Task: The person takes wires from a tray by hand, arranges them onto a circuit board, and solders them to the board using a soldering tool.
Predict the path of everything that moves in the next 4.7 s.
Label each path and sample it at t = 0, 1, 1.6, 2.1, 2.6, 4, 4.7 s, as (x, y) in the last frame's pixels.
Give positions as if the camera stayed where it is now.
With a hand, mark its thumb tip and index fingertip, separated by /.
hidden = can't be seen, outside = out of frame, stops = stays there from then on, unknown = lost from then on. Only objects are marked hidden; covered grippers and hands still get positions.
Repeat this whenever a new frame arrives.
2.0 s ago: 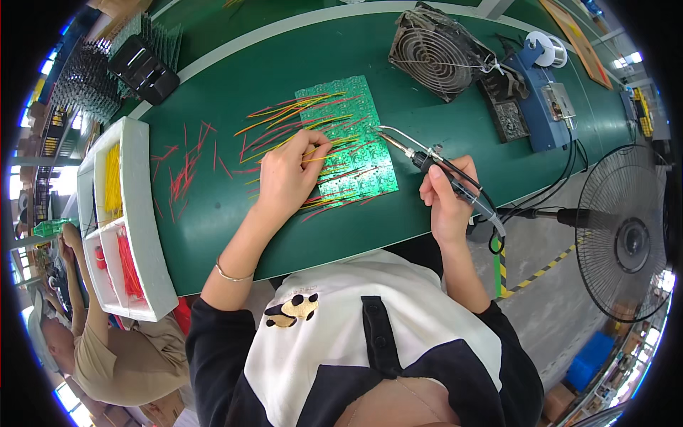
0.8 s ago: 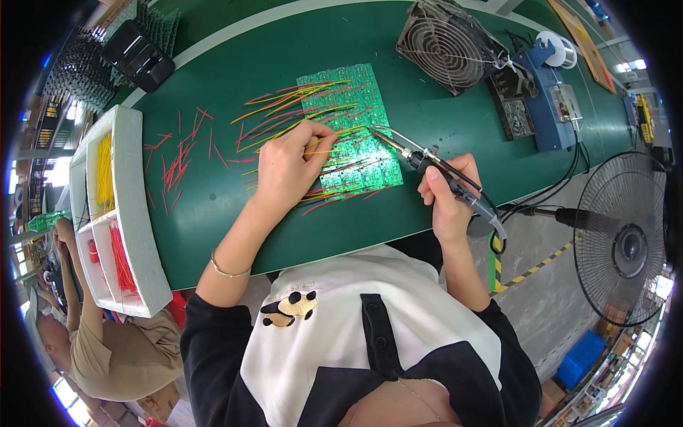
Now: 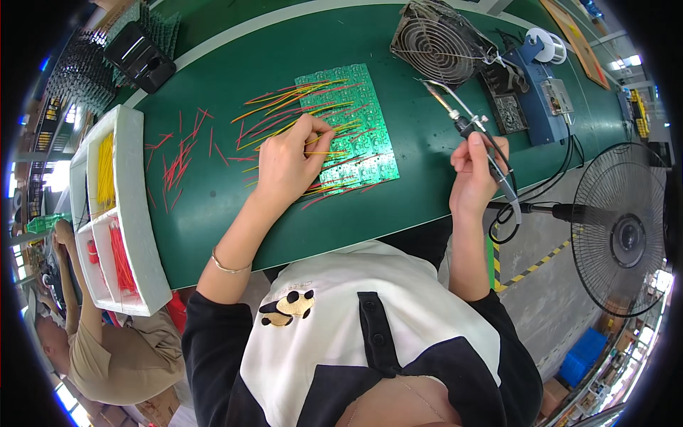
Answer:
soldering iron with solder feed tube: (473, 133) (485, 125) (479, 128) (450, 169) (440, 177) (479, 147) (481, 134)
bunch of yellow wires: (330, 141) (287, 109) (352, 153) (342, 156) (342, 158) (343, 155) (363, 204)
left hand: (330, 135)/(321, 135) (279, 115)/(275, 116) (346, 164)/(342, 163) (338, 159)/(335, 153) (334, 157)/(332, 152) (338, 158)/(333, 151) (358, 193)/(346, 194)
right hand: (474, 134)/(478, 141) (482, 125)/(486, 132) (480, 128)/(483, 136) (453, 168)/(460, 174) (440, 174)/(450, 180) (480, 147)/(482, 152) (480, 134)/(482, 140)

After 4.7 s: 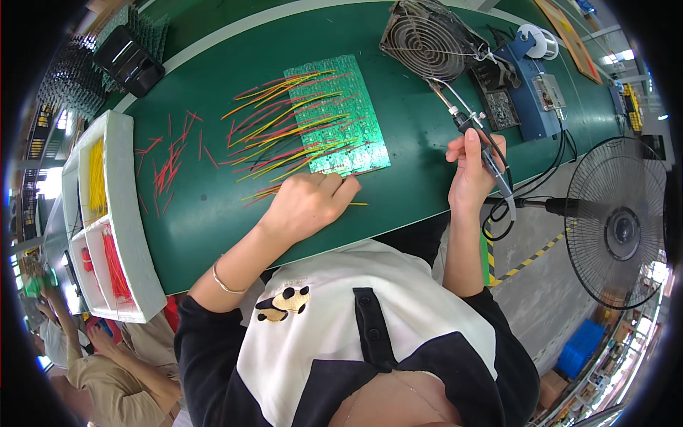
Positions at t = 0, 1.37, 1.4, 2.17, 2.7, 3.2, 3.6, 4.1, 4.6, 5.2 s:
soldering iron with solder feed tube: (473, 130) (444, 179) (446, 179) (431, 185) (442, 182) (494, 143) (483, 131) stops
bunch of red wires: hidden hidden hidden hidden hidden hidden hidden hidden (116, 257) (96, 260)
left hand: (349, 193)/(338, 194) (334, 161)/(338, 156) (335, 161)/(340, 156) (335, 165)/(341, 156) (338, 164)/(342, 155) (351, 168)/(344, 156) (345, 197)/(341, 180) (94, 242)/(89, 241) (118, 259)/(119, 259) (98, 265)/(100, 263)
right hand: (472, 131)/(474, 136) (446, 178)/(453, 184) (449, 177)/(455, 183) (431, 184)/(441, 188) (444, 185)/(450, 187) (499, 137)/(494, 146) (488, 131)/(486, 141) (491, 128)/(487, 140) stops

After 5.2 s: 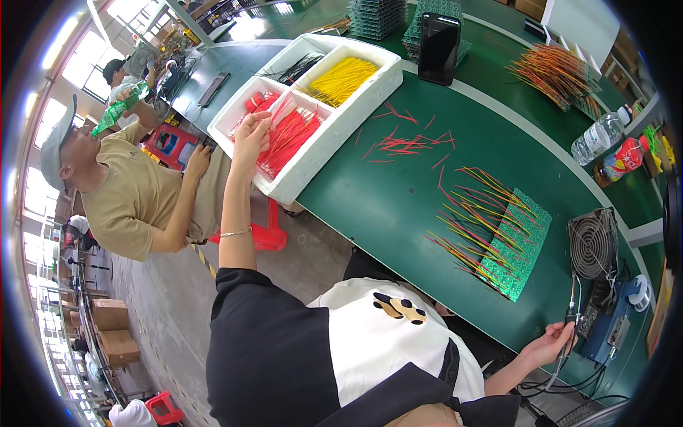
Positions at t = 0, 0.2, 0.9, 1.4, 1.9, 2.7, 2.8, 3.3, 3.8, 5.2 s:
soldering iron with solder feed tube: (571, 323) (571, 324) (572, 323) (571, 323) (572, 322) (570, 322) (569, 325) (565, 323) (580, 306) (568, 277)
bunch of red wires: (272, 113) (267, 114) (264, 114) (263, 113) (255, 111) (242, 97) (250, 92) (479, 118) (523, 182) (519, 183)
left hand: (269, 117)/(271, 118) (267, 119)/(269, 122) (262, 117)/(267, 122) (263, 115)/(264, 117) (256, 113)/(260, 118) (244, 102)/(248, 106) (251, 100)/(254, 103) (473, 135)/(472, 134) (515, 193)/(517, 188) (512, 193)/(513, 191)
right hand: (573, 325)/(568, 328) (574, 324)/(568, 328) (575, 325)/(568, 328) (574, 325)/(569, 327) (574, 323)/(569, 327) (574, 323)/(567, 328) (574, 326)/(567, 331) (566, 315)/(565, 320) (580, 300)/(578, 307) (568, 275)/(566, 282)

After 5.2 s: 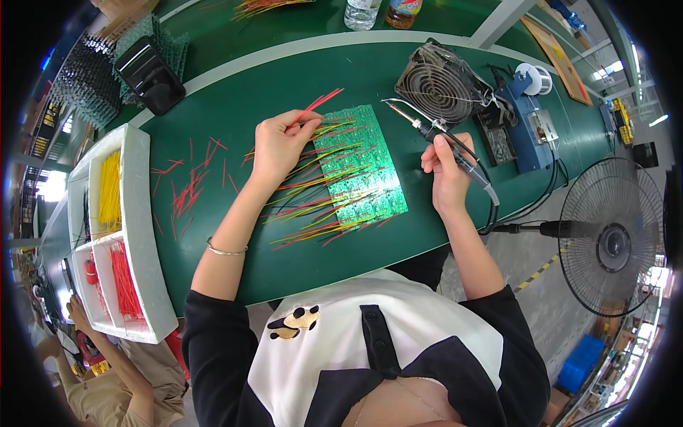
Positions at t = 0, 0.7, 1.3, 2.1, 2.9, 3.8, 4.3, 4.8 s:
soldering iron with solder feed tube: (441, 139) (478, 170) (481, 160) (517, 194) (512, 197) (514, 196) (519, 197) (435, 138)
right hand: (438, 137)/(443, 143) (472, 166)/(479, 167) (487, 155)/(477, 156) (513, 194)/(518, 195) (509, 192)/(514, 195) (511, 192)/(514, 194) (519, 194)/(517, 199) (432, 136)/(440, 141)

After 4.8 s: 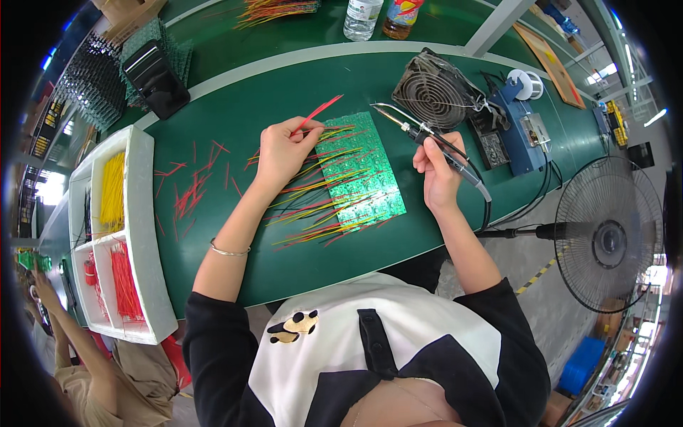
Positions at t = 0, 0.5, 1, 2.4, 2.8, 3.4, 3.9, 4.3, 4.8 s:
soldering iron with solder feed tube: (431, 142) (427, 146) (419, 147) (415, 148) (416, 147) (442, 150) (461, 156) (455, 157) (448, 157)
bunch of red wires: (314, 114) (311, 115) (313, 117) (315, 120) (315, 119) (315, 117) (293, 97) (306, 116) (315, 149)
right hand: (428, 140)/(436, 144) (424, 144)/(430, 149) (418, 145)/(424, 151) (412, 145)/(419, 152) (413, 145)/(420, 151) (442, 147)/(446, 152) (463, 154)/(463, 162) (456, 155)/(457, 159) (449, 155)/(451, 161)

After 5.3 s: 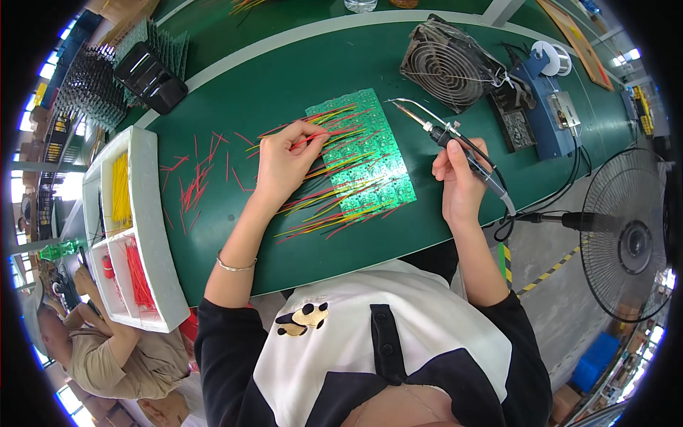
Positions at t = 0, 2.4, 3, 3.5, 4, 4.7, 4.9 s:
soldering iron with solder feed tube: (452, 144) (435, 171) (435, 165) (433, 160) (435, 160) (434, 154) (433, 154)
right hand: (452, 142)/(457, 146) (424, 172)/(435, 168) (427, 163)/(439, 162) (430, 156)/(442, 160) (432, 158)/(442, 163) (432, 151)/(443, 159) (432, 151)/(443, 159)

